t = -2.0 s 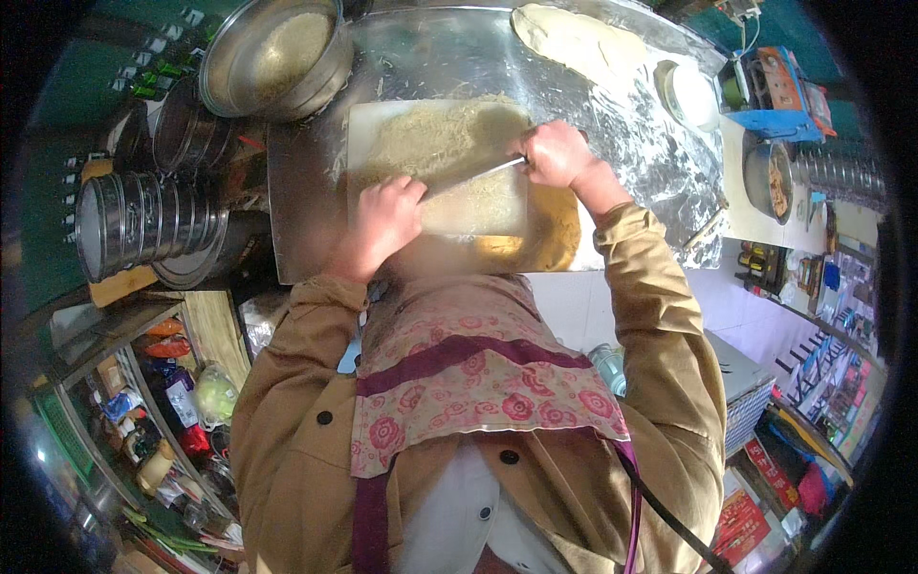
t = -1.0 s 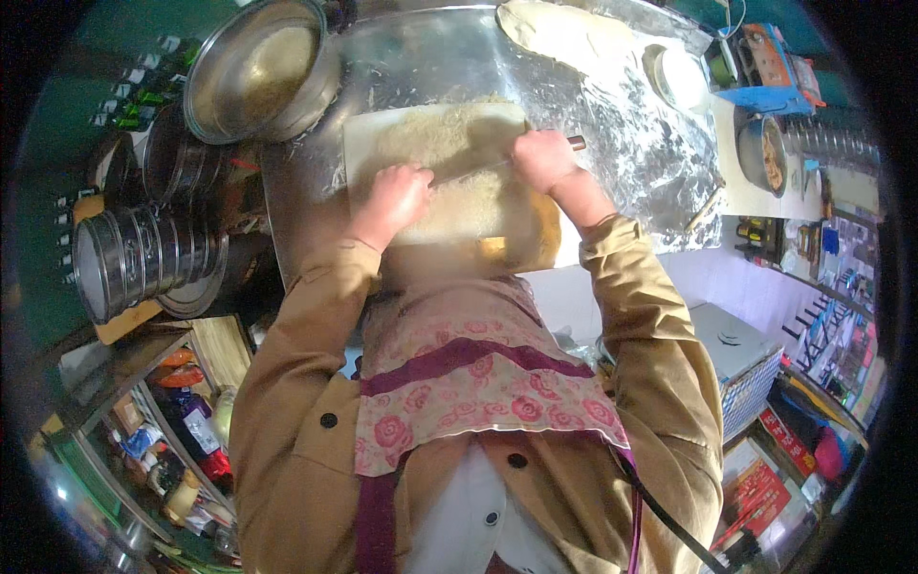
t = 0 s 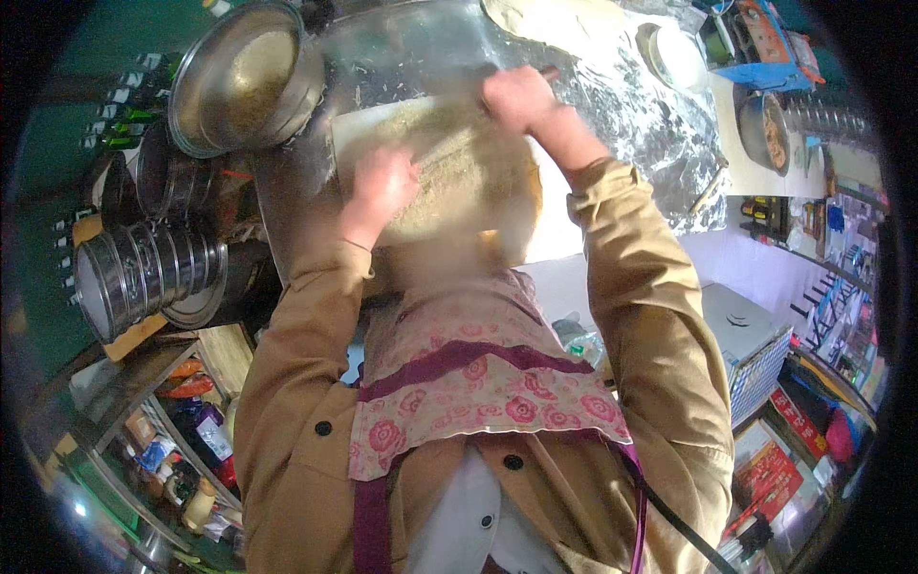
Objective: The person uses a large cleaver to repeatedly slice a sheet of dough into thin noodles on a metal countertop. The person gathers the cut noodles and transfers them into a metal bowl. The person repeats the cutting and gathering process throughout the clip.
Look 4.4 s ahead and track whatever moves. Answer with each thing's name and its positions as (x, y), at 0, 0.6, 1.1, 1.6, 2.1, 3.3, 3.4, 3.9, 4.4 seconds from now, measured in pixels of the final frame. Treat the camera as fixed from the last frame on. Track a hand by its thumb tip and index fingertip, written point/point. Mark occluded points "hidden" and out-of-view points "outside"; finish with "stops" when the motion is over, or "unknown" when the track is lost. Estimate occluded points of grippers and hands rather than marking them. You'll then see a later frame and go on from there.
large steel cleaver: (459, 129) (467, 145) (511, 132) (497, 147) (470, 112) (470, 125) (466, 125) (458, 117) (443, 128)
left hand: (414, 167)/(407, 159) (414, 182)/(409, 173) (380, 159)/(371, 144) (386, 178)/(359, 148) (388, 180)/(363, 149) stops
right hand: (499, 114)/(501, 113) (498, 130)/(501, 126) (554, 163)/(563, 157) (498, 210)/(505, 197) (503, 152)/(512, 144) (483, 174)/(498, 175) (474, 178)/(490, 178) (476, 168)/(488, 163) (458, 186)/(471, 180)

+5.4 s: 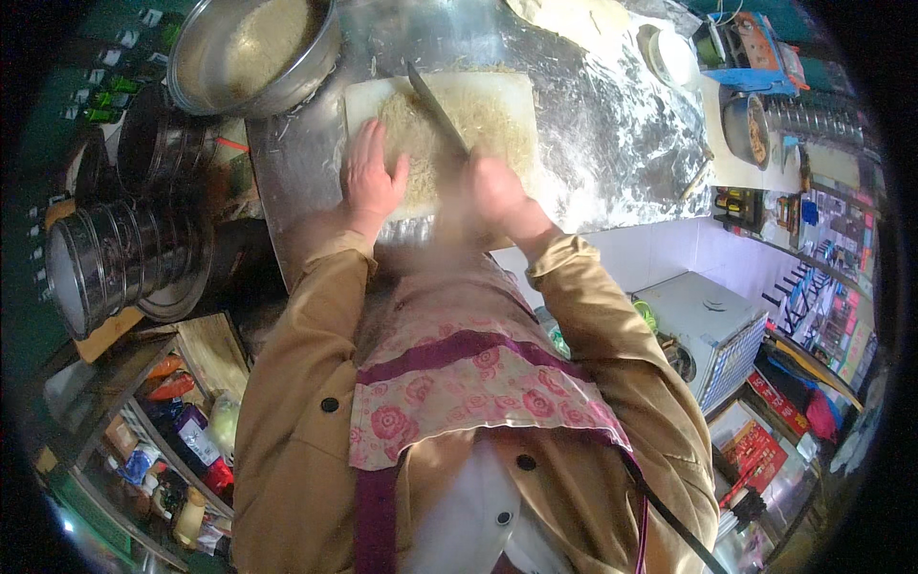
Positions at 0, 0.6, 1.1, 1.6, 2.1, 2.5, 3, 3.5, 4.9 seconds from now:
large steel cleaver: (443, 118) (435, 130) (424, 142) (460, 130) (485, 139) (481, 106) (474, 90) (484, 115) (520, 130)
left hand: (402, 156)/(381, 124) (403, 156)/(381, 124) (399, 154)/(373, 124) (401, 127)/(376, 82) (431, 148)/(422, 137) (430, 128)/(422, 119) (423, 115)/(415, 105) (422, 126)/(421, 118) (412, 116)/(411, 108)
right hand: (468, 175)/(475, 167) (468, 183)/(470, 169) (465, 190)/(471, 179) (515, 173)/(515, 160) (518, 155)/(525, 149) (524, 116)/(525, 114) (516, 88)/(518, 85) (518, 119)/(515, 114) (553, 172)/(556, 166)

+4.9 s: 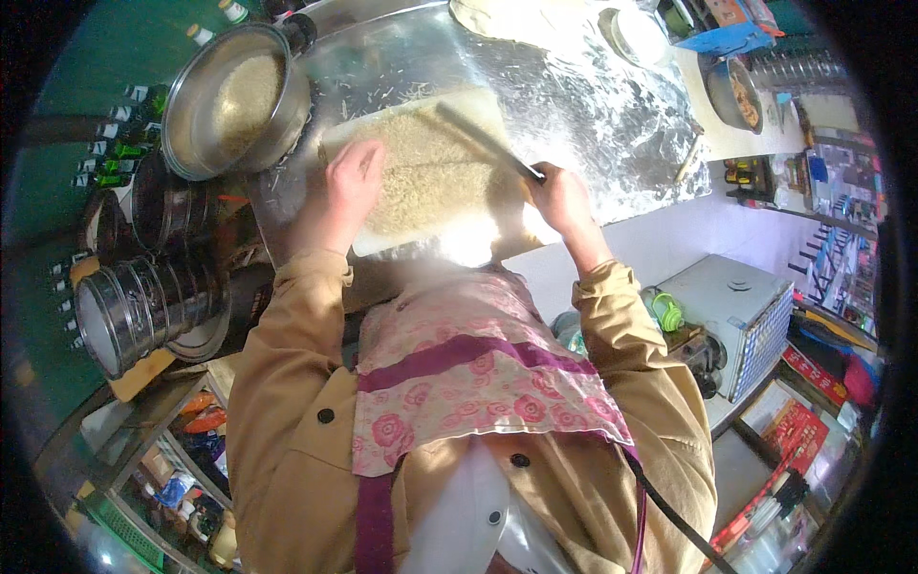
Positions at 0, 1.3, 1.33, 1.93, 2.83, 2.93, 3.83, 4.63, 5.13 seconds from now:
large steel cleaver: (492, 145) (382, 210) (383, 206) (434, 167) (432, 179) (424, 178) (380, 180) (368, 184) (379, 187)
pile of thin pale noodles: (429, 169) (417, 164) (419, 162) (413, 161) stops
left hand: (382, 152)/(380, 145) (326, 226)/(325, 220) (328, 225)/(328, 219) (334, 215)/(322, 205) (348, 188)/(343, 186) (363, 188)/(358, 183) (364, 188)/(360, 178) (356, 196)/(350, 190) (354, 192)/(353, 187)
right hand: (530, 180)/(534, 173) (420, 263)/(405, 230) (426, 260)/(415, 229) (471, 217)/(475, 209) (471, 229)/(471, 220) (469, 228)/(470, 217) (425, 229)/(429, 218) (418, 236)/(414, 209) (420, 237)/(424, 216)

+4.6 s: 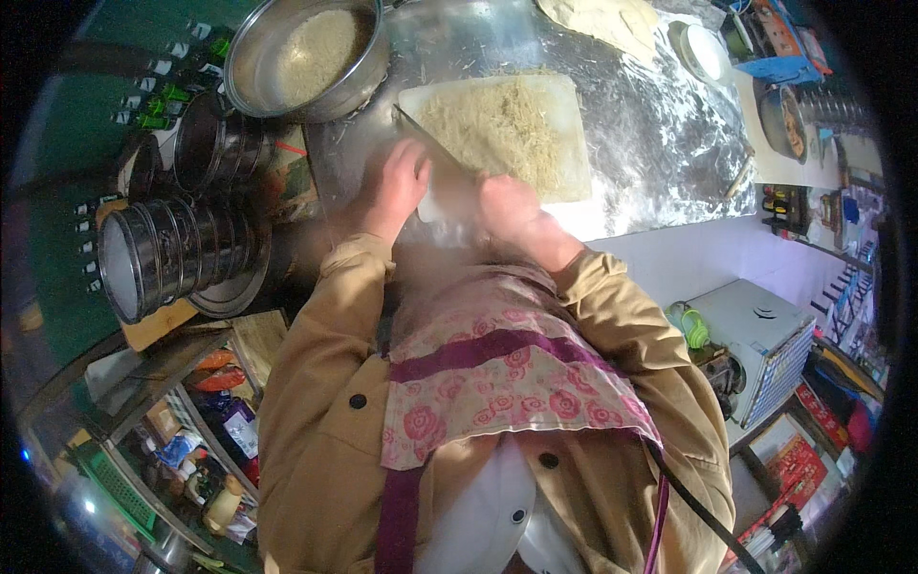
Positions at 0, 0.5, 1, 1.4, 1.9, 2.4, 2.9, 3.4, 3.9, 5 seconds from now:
large steel cleaver: (442, 149) (451, 155) (473, 121) (451, 137) (445, 143) (439, 148) (454, 137) (434, 168) (500, 138) (512, 119)
left hand: (426, 160)/(420, 154) (423, 157)/(423, 152) (443, 133)/(437, 112) (445, 154)/(437, 137) (437, 161)/(426, 140) (431, 162)/(414, 138) (440, 164)/(429, 139) (396, 140)/(403, 104) (449, 109)/(453, 105) (452, 120)/(456, 114)
right hand: (487, 208)/(486, 181) (487, 211)/(493, 191) (497, 176)/(507, 169) (490, 191)/(493, 176) (486, 197)/(489, 172) (489, 201)/(487, 183) (499, 194)/(503, 174) (465, 212)/(459, 195) (544, 185)/(544, 167) (554, 125)/(549, 117)

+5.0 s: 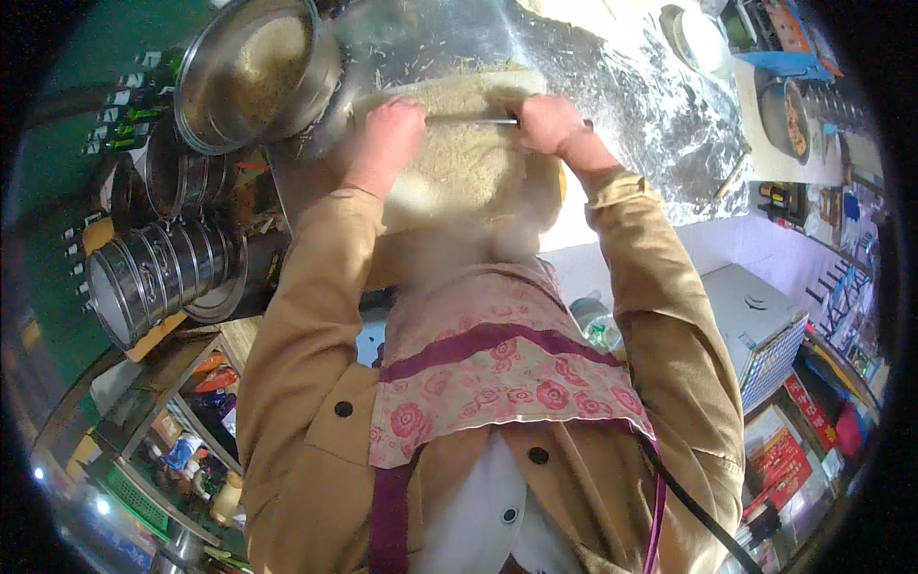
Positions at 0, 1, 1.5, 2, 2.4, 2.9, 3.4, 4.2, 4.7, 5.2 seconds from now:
large steel cleaver: (475, 122) (480, 143) (497, 209) (481, 147) (471, 103) (478, 126) (474, 143) (469, 104) (473, 133) (477, 153)
left hand: (411, 127)/(415, 119) (414, 154)/(419, 147) (433, 214)/(435, 210) (418, 163)/(421, 158) (407, 141)/(408, 133) (415, 144)/(419, 138) (416, 153)/(419, 149) (408, 120)/(413, 112) (413, 141)/(415, 133) (412, 148)/(418, 144)
right hand: (521, 127)/(517, 117) (528, 145)/(526, 135) (546, 204)/(537, 195) (533, 146)/(533, 139) (522, 104)/(515, 100) (523, 127)/(528, 125) (510, 155)/(517, 146) (515, 109)/(514, 104) (502, 141)/(508, 127) (497, 161)/(510, 146)

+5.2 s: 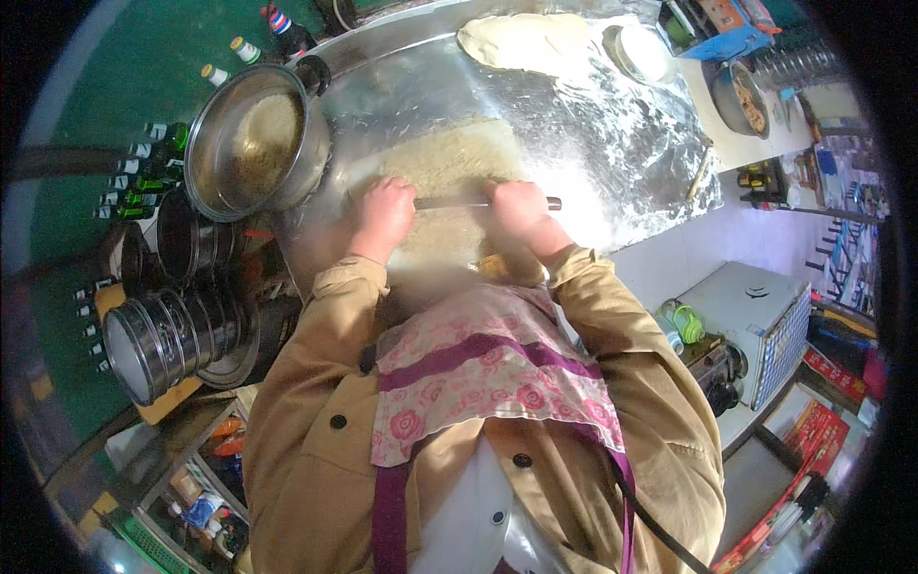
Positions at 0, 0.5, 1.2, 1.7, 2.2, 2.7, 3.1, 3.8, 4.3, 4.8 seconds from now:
large steel cleaver: (459, 202) (496, 164) (490, 185) (487, 193) (482, 201) (479, 204) (489, 232) (456, 177) (481, 177) (522, 170)
left hand: (401, 206)/(406, 202) (440, 152)/(445, 148) (435, 176)/(441, 173) (429, 187)/(435, 181) (424, 199)/(430, 194) (421, 206)/(426, 201) (426, 243)/(430, 237) (407, 216)/(409, 214) (406, 203)/(395, 192) (412, 227)/(380, 196)
right hand: (476, 206)/(486, 191) (532, 177)/(533, 174) (525, 200)/(527, 194) (517, 195)/(517, 193) (506, 207)/(511, 195) (512, 210)/(516, 202) (534, 233)/(525, 223) (502, 160)/(494, 158) (531, 173)/(532, 168) (524, 229)/(535, 220)

